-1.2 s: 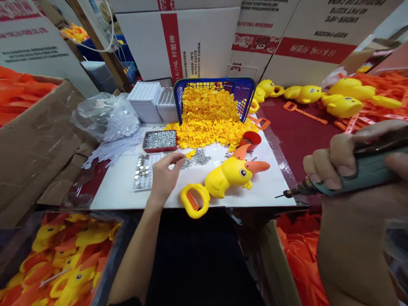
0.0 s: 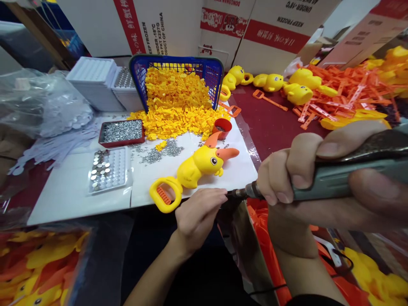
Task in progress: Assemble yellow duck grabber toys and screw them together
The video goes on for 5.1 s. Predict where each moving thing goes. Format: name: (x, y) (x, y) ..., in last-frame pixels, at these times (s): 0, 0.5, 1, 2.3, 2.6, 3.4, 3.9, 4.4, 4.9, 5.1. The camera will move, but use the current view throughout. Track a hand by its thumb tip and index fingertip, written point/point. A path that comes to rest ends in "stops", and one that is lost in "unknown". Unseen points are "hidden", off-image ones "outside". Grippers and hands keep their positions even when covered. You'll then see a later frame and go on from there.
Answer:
yellow duck grabber toy: (194, 169) (194, 169) (191, 172) (192, 172) (192, 171) (191, 172) (190, 173) (189, 178) (182, 178) (182, 168)
gray-green electric screwdriver: (341, 173) (338, 164) (322, 110) (322, 89) (313, 77) (306, 76) (285, 67) (372, 82) (338, 143) (327, 144)
left hand: (221, 202)/(228, 198) (212, 189)/(215, 186) (214, 144)/(218, 147) (214, 147)/(215, 150) (216, 148)/(214, 152) (224, 152)/(214, 150) (219, 154)/(212, 142) (214, 174)/(207, 152) (187, 187)/(207, 170) (196, 192)/(206, 175)

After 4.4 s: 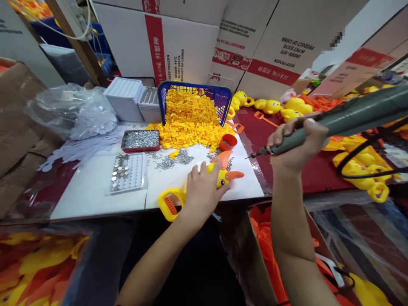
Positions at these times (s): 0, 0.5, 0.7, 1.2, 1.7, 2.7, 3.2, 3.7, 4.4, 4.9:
yellow duck grabber toy: (200, 184) (196, 183) (195, 175) (197, 176) (197, 176) (197, 176) (197, 176) (197, 176) (196, 179) (194, 179)
gray-green electric screwdriver: (341, 121) (324, 160) (317, 160) (316, 158) (312, 160) (304, 174) (301, 177) (308, 178) (307, 135) (297, 142)
left hand: (222, 183)/(216, 162) (197, 193)/(217, 178) (204, 199)/(215, 183) (167, 165)/(167, 159) (165, 159)/(171, 159) (217, 199)/(209, 193) (220, 201)/(215, 198) (206, 190)/(203, 188) (220, 162)/(224, 165) (223, 165)/(221, 169)
right hand: (303, 123)/(298, 128) (334, 150)/(321, 148) (329, 151)/(312, 156) (318, 151)/(311, 146) (319, 151)/(310, 149) (304, 165)/(298, 163) (296, 166)/(289, 168) (306, 169)/(293, 167) (270, 132)/(269, 139) (263, 138)/(262, 144)

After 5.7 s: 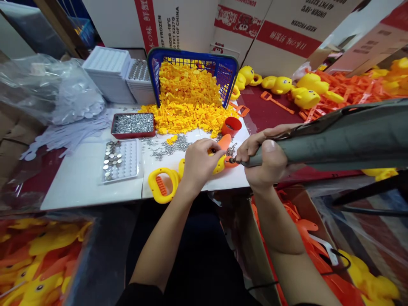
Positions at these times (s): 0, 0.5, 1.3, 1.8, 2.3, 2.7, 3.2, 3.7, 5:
yellow duck grabber toy: (193, 170) (193, 169) (194, 168) (194, 169) (193, 169) (193, 169) (193, 169) (192, 169) (189, 177)
gray-green electric screwdriver: (331, 141) (352, 111) (333, 102) (332, 103) (327, 101) (316, 105) (306, 114) (292, 120) (402, 113)
left hand: (222, 151)/(222, 154) (223, 153)/(224, 156) (225, 156)/(227, 155) (224, 156)/(226, 156) (225, 156)/(227, 157) (224, 157)/(226, 155) (224, 156)/(225, 156) (224, 156)/(225, 155) (216, 174)/(222, 157)
right hand: (266, 140)/(265, 139) (291, 114)/(286, 118) (290, 106)/(285, 111) (289, 104)/(282, 111) (287, 99)/(280, 109) (280, 108)/(279, 109) (279, 113)/(279, 113) (273, 114)/(272, 118) (328, 129)/(371, 113)

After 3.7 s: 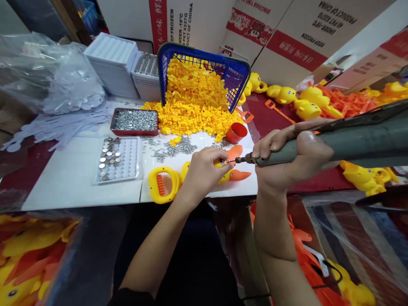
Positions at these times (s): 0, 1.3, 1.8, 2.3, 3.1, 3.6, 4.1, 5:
yellow duck grabber toy: (196, 174) (192, 183) (200, 230) (171, 233) outside outside outside (87, 261)
gray-green electric screwdriver: (338, 143) outside (317, 157) stops
left hand: (231, 163)/(232, 163) (220, 181)/(229, 165) (182, 273)/(195, 194) (134, 227)/(170, 210) outside/(42, 273) outside outside/(64, 286) (100, 262)/(98, 241)
right hand: (300, 129)/(296, 133) (337, 145)/(381, 134) (251, 175)/(234, 177) (195, 194)/(194, 209) (137, 230)/(145, 253) (29, 235)/(27, 243) (71, 142)/(72, 134) (61, 104)/(68, 112)

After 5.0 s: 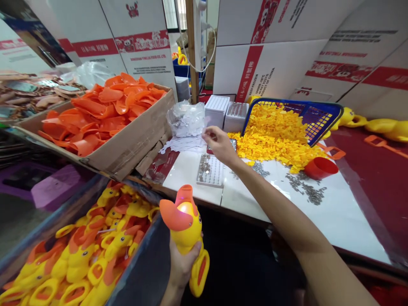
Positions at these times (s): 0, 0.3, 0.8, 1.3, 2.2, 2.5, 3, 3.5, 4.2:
yellow duck grabber toy: (187, 234) (198, 219) (233, 207) (244, 209) (260, 219) (259, 219) (262, 220) (261, 223) (263, 226)
white plastic strip with round tab: (201, 137) (265, 145) (300, 205) (303, 221) (297, 225) (292, 226) (300, 225) hidden hidden
left hand: (198, 238)/(189, 224) (210, 224)/(188, 204) (240, 210)/(226, 187) (253, 222)/(242, 190) (244, 188)/(237, 205) (242, 188)/(236, 205) (241, 190)/(236, 207) (242, 191)/(238, 207) (255, 198)/(231, 185)
right hand: (202, 135)/(202, 139) (250, 152)/(251, 158) (286, 201)/(275, 198) (274, 206)/(271, 201) (277, 208)/(276, 200) (273, 209)/(272, 199) (278, 208)/(273, 194) (274, 204)/(271, 204) (276, 205)/(272, 206)

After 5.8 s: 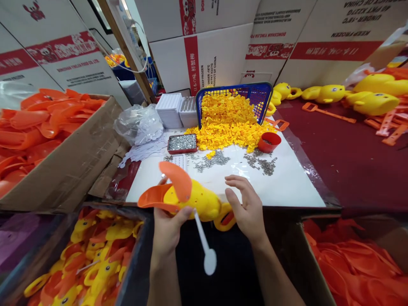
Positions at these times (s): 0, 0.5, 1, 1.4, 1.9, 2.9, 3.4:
yellow duck grabber toy: (191, 199) (214, 204) stops
white plastic strip with round tab: (203, 240) (215, 226) (216, 230) (223, 233) (215, 225) (216, 227) (207, 225)
left hand: (191, 202)/(168, 176) (202, 192)/(192, 179) (202, 191)/(193, 181) stops
right hand: (227, 189)/(224, 185) (209, 206)/(212, 179) (209, 201)/(209, 181) (217, 202)/(211, 177) (211, 200)/(210, 179) (215, 207)/(211, 182) (212, 204)/(213, 180)

